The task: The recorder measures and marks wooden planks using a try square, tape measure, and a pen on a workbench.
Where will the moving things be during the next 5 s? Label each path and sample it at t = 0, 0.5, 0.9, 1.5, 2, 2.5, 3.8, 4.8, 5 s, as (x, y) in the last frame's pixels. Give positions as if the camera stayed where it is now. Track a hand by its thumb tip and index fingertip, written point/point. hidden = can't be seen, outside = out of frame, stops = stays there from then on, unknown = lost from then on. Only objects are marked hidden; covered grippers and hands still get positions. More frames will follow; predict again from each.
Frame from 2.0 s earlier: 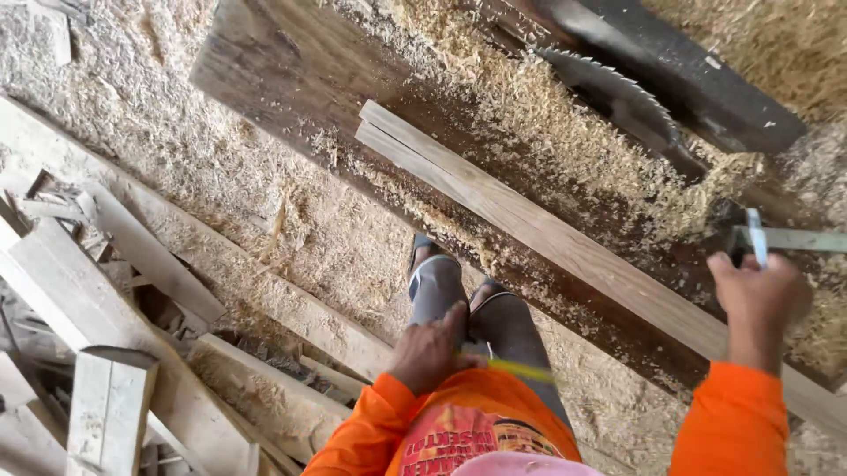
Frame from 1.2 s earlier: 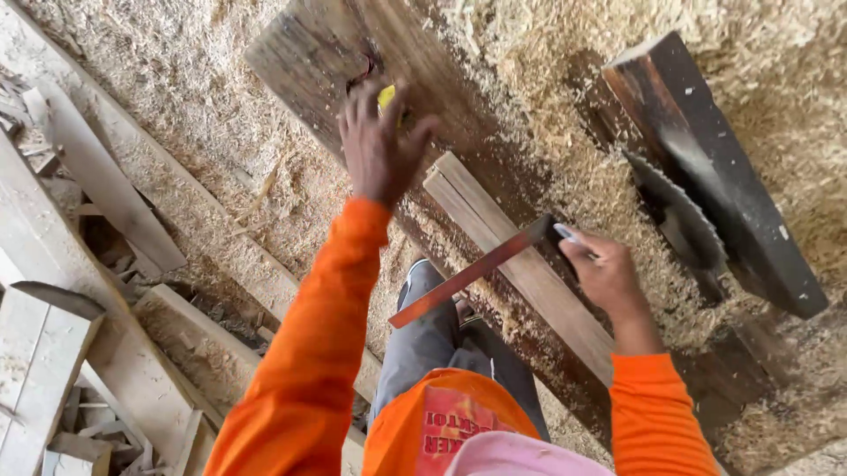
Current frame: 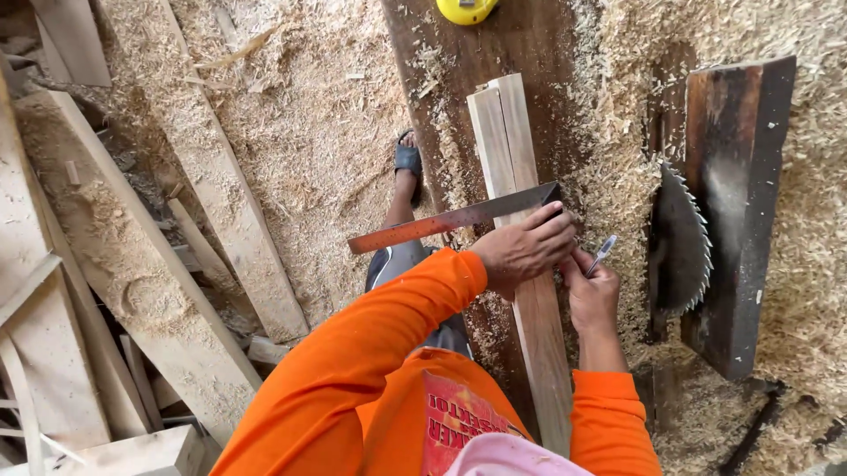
metal try square with black handle: (470, 214) (470, 211) (470, 210) (471, 211) (471, 212) (471, 211) (470, 211) outside outside
clear ballpoint pen: (601, 255) (601, 252) (600, 251) (601, 250) (601, 252) (601, 251) (569, 172) (573, 463) outside
left hand: (506, 301)/(570, 240) (505, 293)/(570, 237) (506, 297)/(572, 234) (508, 293)/(571, 235) (510, 295)/(573, 236) (509, 293)/(573, 235) (508, 298)/(570, 245) outside outside
right hand: (563, 255)/(564, 242) (565, 254)/(564, 244) (563, 253)/(563, 242) (565, 253)/(564, 242) (565, 253)/(564, 242) (566, 253)/(566, 241) (534, 165)/(535, 173) (561, 436)/(591, 413) (585, 453)/(580, 442)

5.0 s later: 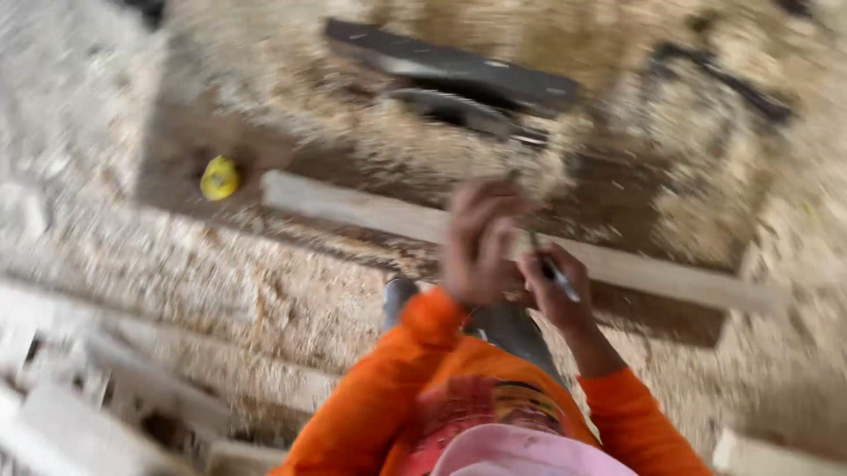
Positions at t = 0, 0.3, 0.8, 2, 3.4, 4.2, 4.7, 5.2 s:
metal try square with black handle: (529, 241) (573, 273) (544, 324) (559, 369) (786, 363) (791, 364) (802, 380) outside
clear ballpoint pen: (559, 279) (601, 340) (531, 396) (526, 431) (755, 395) (775, 401) (771, 409) (833, 438)
long pale wooden plank: (510, 251) (510, 251) (515, 251) (508, 250) (539, 251) (508, 283) (519, 290) (531, 286)
long pale wooden plank: (516, 237) (516, 237) (518, 238) (519, 226) (491, 226) (475, 220) stops
left hand: (514, 238)/(530, 224) (434, 288)/(426, 257) (426, 253)/(428, 196) (428, 269)/(443, 180) (603, 298)/(615, 243) (535, 298)/(527, 264) (549, 298)/(549, 285) (646, 350)/(654, 313)
right hand: (532, 259)/(533, 257) (568, 313)/(575, 324) (515, 359)/(515, 369) (522, 394)/(514, 404) (748, 361)/(737, 365) (764, 363)/(745, 368) (763, 374)/(755, 377) (837, 400)/(829, 400)

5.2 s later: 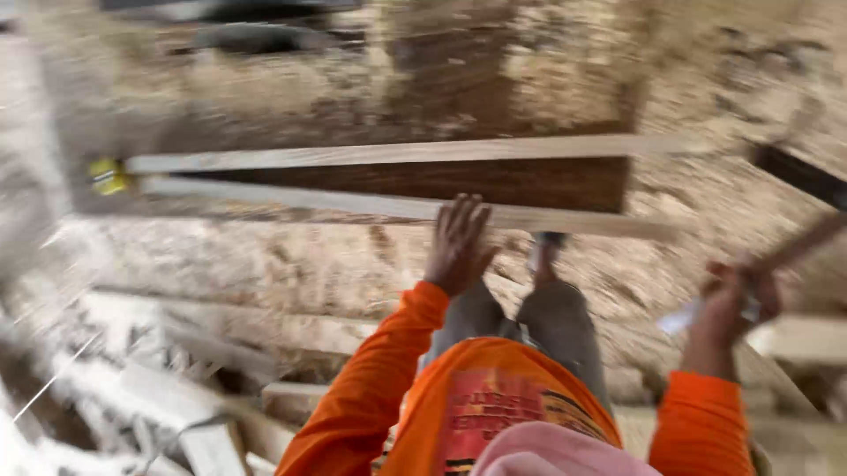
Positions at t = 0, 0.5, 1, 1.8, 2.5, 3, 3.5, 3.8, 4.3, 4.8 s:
metal try square with black handle: (810, 238) (655, 249) (662, 251) (661, 254) (660, 252) (659, 251) (663, 257) (665, 253) (656, 250) (654, 251)
clear ballpoint pen: (749, 307) (707, 288) (710, 279) (701, 278) (701, 277) (700, 277) (763, 292) (716, 285) (693, 284) (692, 286)
long pale wooden plank: (404, 208) (429, 207) (451, 211) stops
left hand: (500, 250)/(492, 208) (618, 265)/(619, 192) (621, 245)/(644, 224) (618, 236)/(643, 227) stops
right hand: (755, 260)/(749, 263) (670, 263)/(685, 274) (668, 260)/(685, 266) (672, 266)/(677, 252) (676, 265)/(678, 249) (672, 265)/(675, 251) (769, 274)/(739, 244) (713, 253)/(696, 249) (670, 263)/(672, 251) (669, 264)/(672, 252)

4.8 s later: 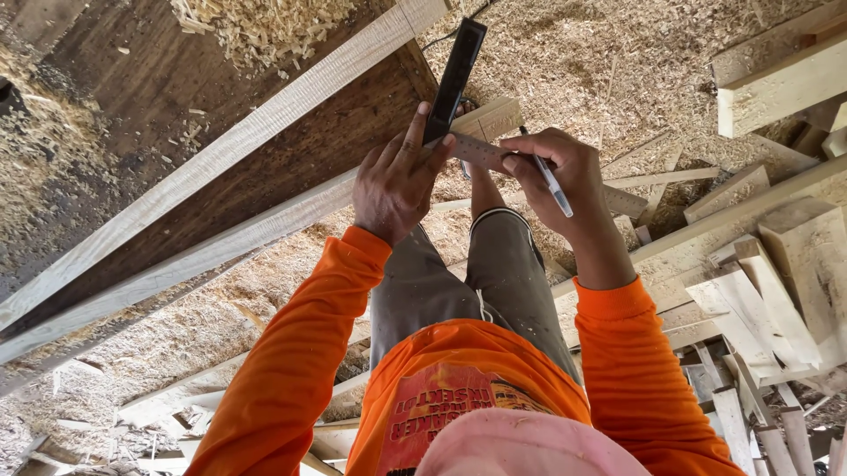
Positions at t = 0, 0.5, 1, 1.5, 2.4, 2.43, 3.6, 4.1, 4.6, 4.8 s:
metal try square with black handle: (486, 155) (474, 152) (462, 144) (462, 145) (494, 237) (494, 227) (495, 162) (487, 158) (504, 177) (496, 226)
clear ballpoint pen: (547, 173) (547, 145) (531, 136) (531, 137) (553, 224) (568, 229) (528, 247) (525, 188) (595, 237) (575, 274)
left hand: (436, 158)/(454, 135) (436, 159)/(454, 135) (431, 160)/(452, 134) (430, 160)/(451, 134) (452, 240)/(456, 222) (456, 231)/(456, 216) (471, 169)/(468, 165) (468, 167)/(462, 164) (475, 185)/(472, 163) (431, 237)/(427, 216)
right hand: (511, 159)/(507, 144) (513, 128)/(504, 129) (483, 131)/(479, 127) (484, 133)/(480, 129) (507, 209)/(488, 224) (525, 209)/(509, 211) (518, 224)/(521, 211) (517, 169)/(508, 147) (594, 225)/(578, 183) (517, 249)/(557, 206)

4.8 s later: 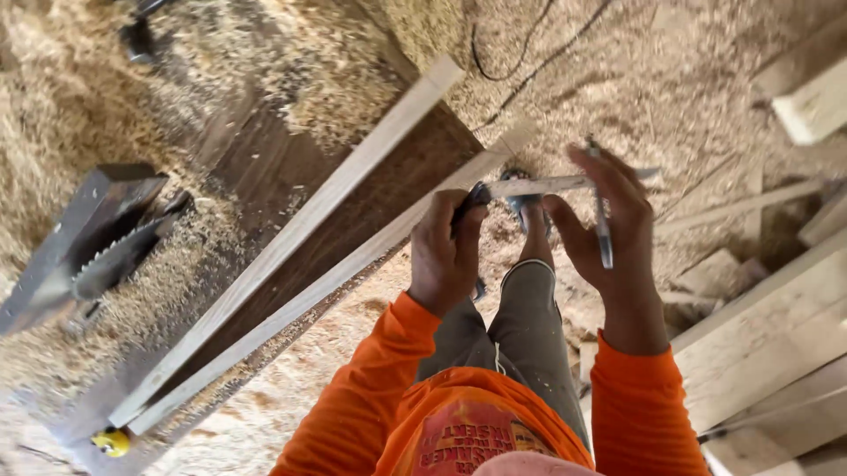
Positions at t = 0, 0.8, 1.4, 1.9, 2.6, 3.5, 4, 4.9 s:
metal try square with black handle: (523, 186) (406, 19) (448, 45) (452, 43) (450, 42) (453, 44) outside (437, 23)
clear ballpoint pen: (601, 205) (516, 45) (548, 32) (549, 27) outside outside (485, 51) (515, 68)
long pale wooden plank: (291, 241) (291, 241) (307, 235) (314, 229) (306, 229) (306, 229) (306, 229) (285, 226)
left hand: (470, 205)/(464, 192) (398, 76)/(393, 44) (461, 78)/(457, 53) (466, 74)/(462, 53) (466, 72)/(460, 51) (467, 68)/(460, 50) (370, 30)/(376, 34) (392, 122)/(386, 95)
right hand: (543, 196)/(565, 150) (475, 61)/(473, 59) (511, 55)/(507, 50) (512, 57)/(505, 47) (502, 30)/(494, 20) outside (482, 68)/(480, 59) (502, 83)/(505, 84)

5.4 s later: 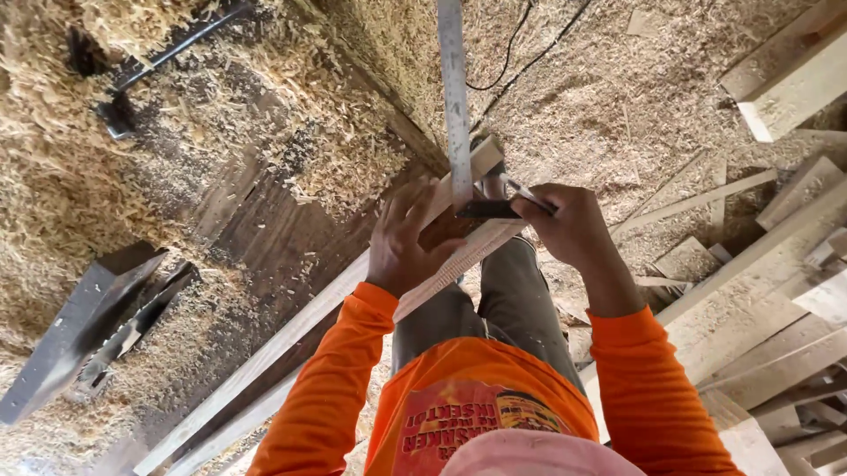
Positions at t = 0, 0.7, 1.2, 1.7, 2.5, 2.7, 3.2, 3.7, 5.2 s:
metal try square with black handle: (458, 148) (458, 143) (437, 121) (438, 120) (436, 124) (436, 123) (436, 122) (434, 123) (442, 119)
clear ballpoint pen: (532, 197) (512, 183) (491, 155) (511, 148) (512, 157) (513, 156) (516, 150) (556, 134) (501, 191)
long pale wooden plank: (315, 313) (315, 309) (315, 300) stops
left hand: (464, 237)/(430, 177) (473, 226)/(450, 170) (452, 189)/(441, 162) (447, 187)/(436, 162) (447, 192)/(435, 165) (447, 192)/(435, 165) (446, 190)/(436, 165) (447, 188)/(435, 165) (434, 194)/(408, 150)
right hand: (523, 203)/(527, 204) (513, 200)/(522, 195) (496, 163)/(506, 162) (503, 170)/(509, 173) (500, 168)/(512, 185) (501, 168)/(515, 185) (502, 170)/(504, 168) (541, 111)/(510, 137) (485, 166)/(479, 156)

